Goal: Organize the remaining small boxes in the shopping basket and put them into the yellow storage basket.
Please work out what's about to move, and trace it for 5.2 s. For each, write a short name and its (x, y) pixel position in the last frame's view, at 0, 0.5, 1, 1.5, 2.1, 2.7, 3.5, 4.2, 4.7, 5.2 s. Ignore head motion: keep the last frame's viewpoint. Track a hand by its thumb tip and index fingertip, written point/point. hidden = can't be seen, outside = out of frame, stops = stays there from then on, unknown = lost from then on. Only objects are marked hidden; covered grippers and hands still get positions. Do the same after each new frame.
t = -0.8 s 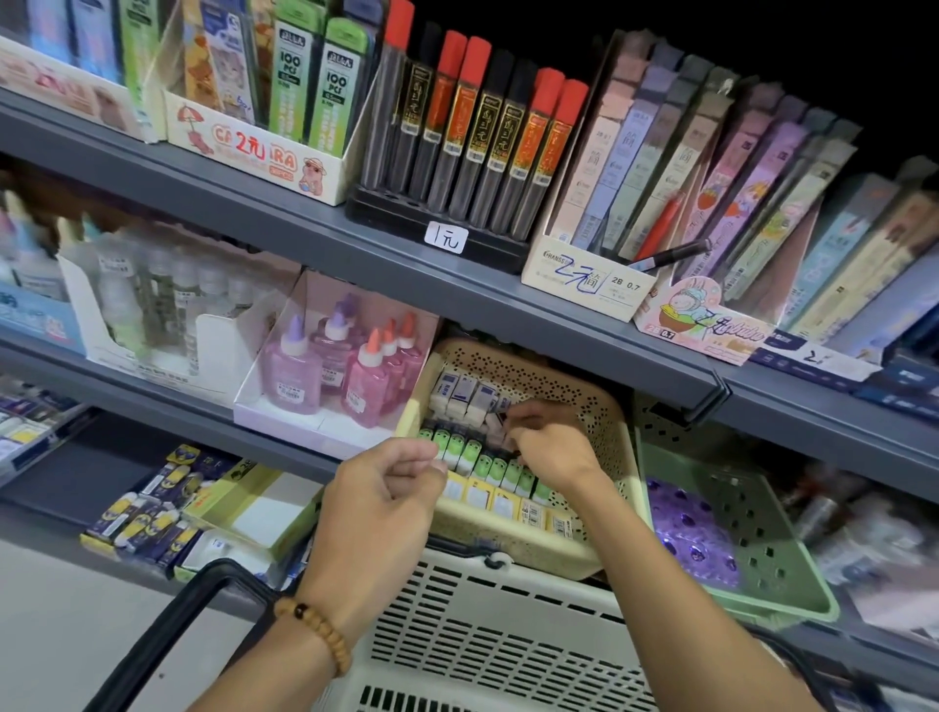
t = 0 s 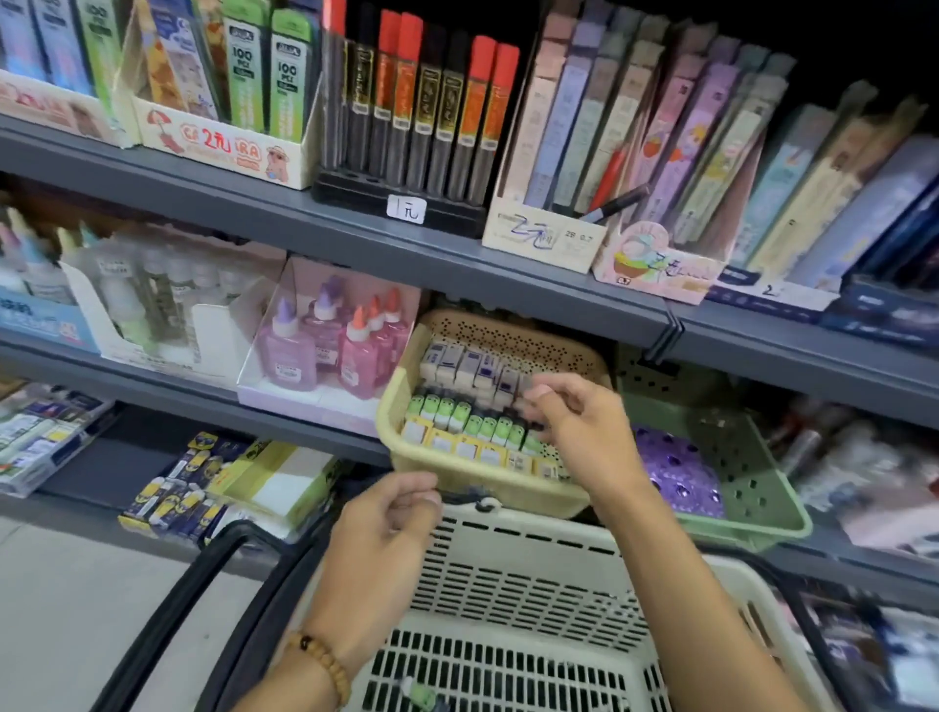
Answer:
small yellow box: hidden outside outside outside outside (612, 673) (566, 436) hidden hidden (543, 470)
small white and blue box: hidden outside outside outside outside (539, 696) (427, 479) (443, 454) (455, 451) (519, 380)
small white and blue box: hidden outside outside outside outside (573, 679) (451, 454) (463, 425) (484, 439) (534, 380)
small green and black box: (423, 694) (423, 694) outside outside outside (506, 618) (404, 421) (425, 397) (445, 397) (407, 394)
small green and black box: hidden hidden hidden hidden hidden outside (388, 508) (413, 470) (422, 472) hidden
small green and black box: hidden outside outside outside outside outside (376, 522) (397, 489) (408, 481) (369, 481)
left hand: (435, 498)/(446, 485) outside/(471, 653) outside outside outside (557, 661)/(574, 687) (446, 447)/(451, 466) (464, 417)/(466, 442) (488, 417)/(494, 446) (440, 405)/(432, 418)
right hand: (535, 388)/(524, 383) outside/(531, 711) outside outside outside (558, 658)/(559, 649) (552, 417)/(552, 422) (543, 423)/(524, 426) (442, 483)/(442, 409) (500, 404)/(518, 371)

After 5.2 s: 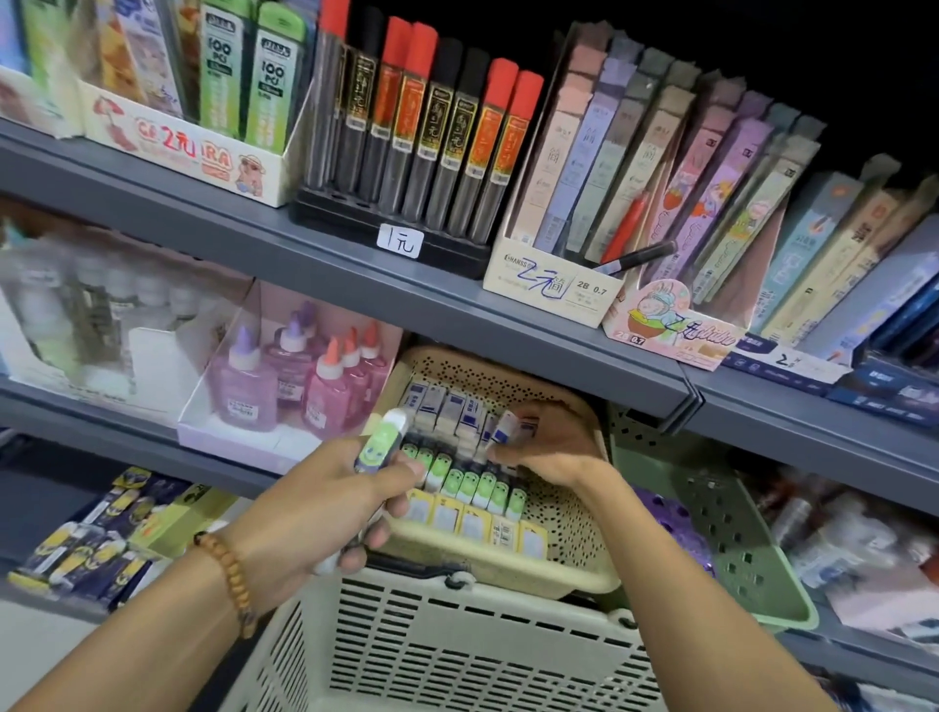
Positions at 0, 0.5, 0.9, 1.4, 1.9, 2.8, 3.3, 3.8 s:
small green and black box: (381, 443) (406, 459) (424, 450) (477, 476) hidden hidden hidden hidden
small green and black box: hidden hidden hidden (404, 497) (420, 501) (484, 486) (480, 485) (474, 485)
small green and black box: (330, 562) (342, 570) (346, 556) (387, 505) (394, 511) (407, 480) (431, 490) (493, 483)
left hand: (421, 464)/(411, 480) (443, 474)/(434, 494) (435, 471)/(428, 489) (425, 476)/(418, 435) (441, 481)/(435, 451) (423, 471)/(414, 453) (438, 485)/(439, 459) (426, 447)/(448, 444)
right hand: (483, 455)/(503, 417) (444, 424)/(433, 441) (433, 480)/(433, 438) (479, 463)/(492, 446) (423, 455)/(414, 446) (478, 460)/(485, 473) (437, 468)/(436, 463) (512, 459)/(504, 459)

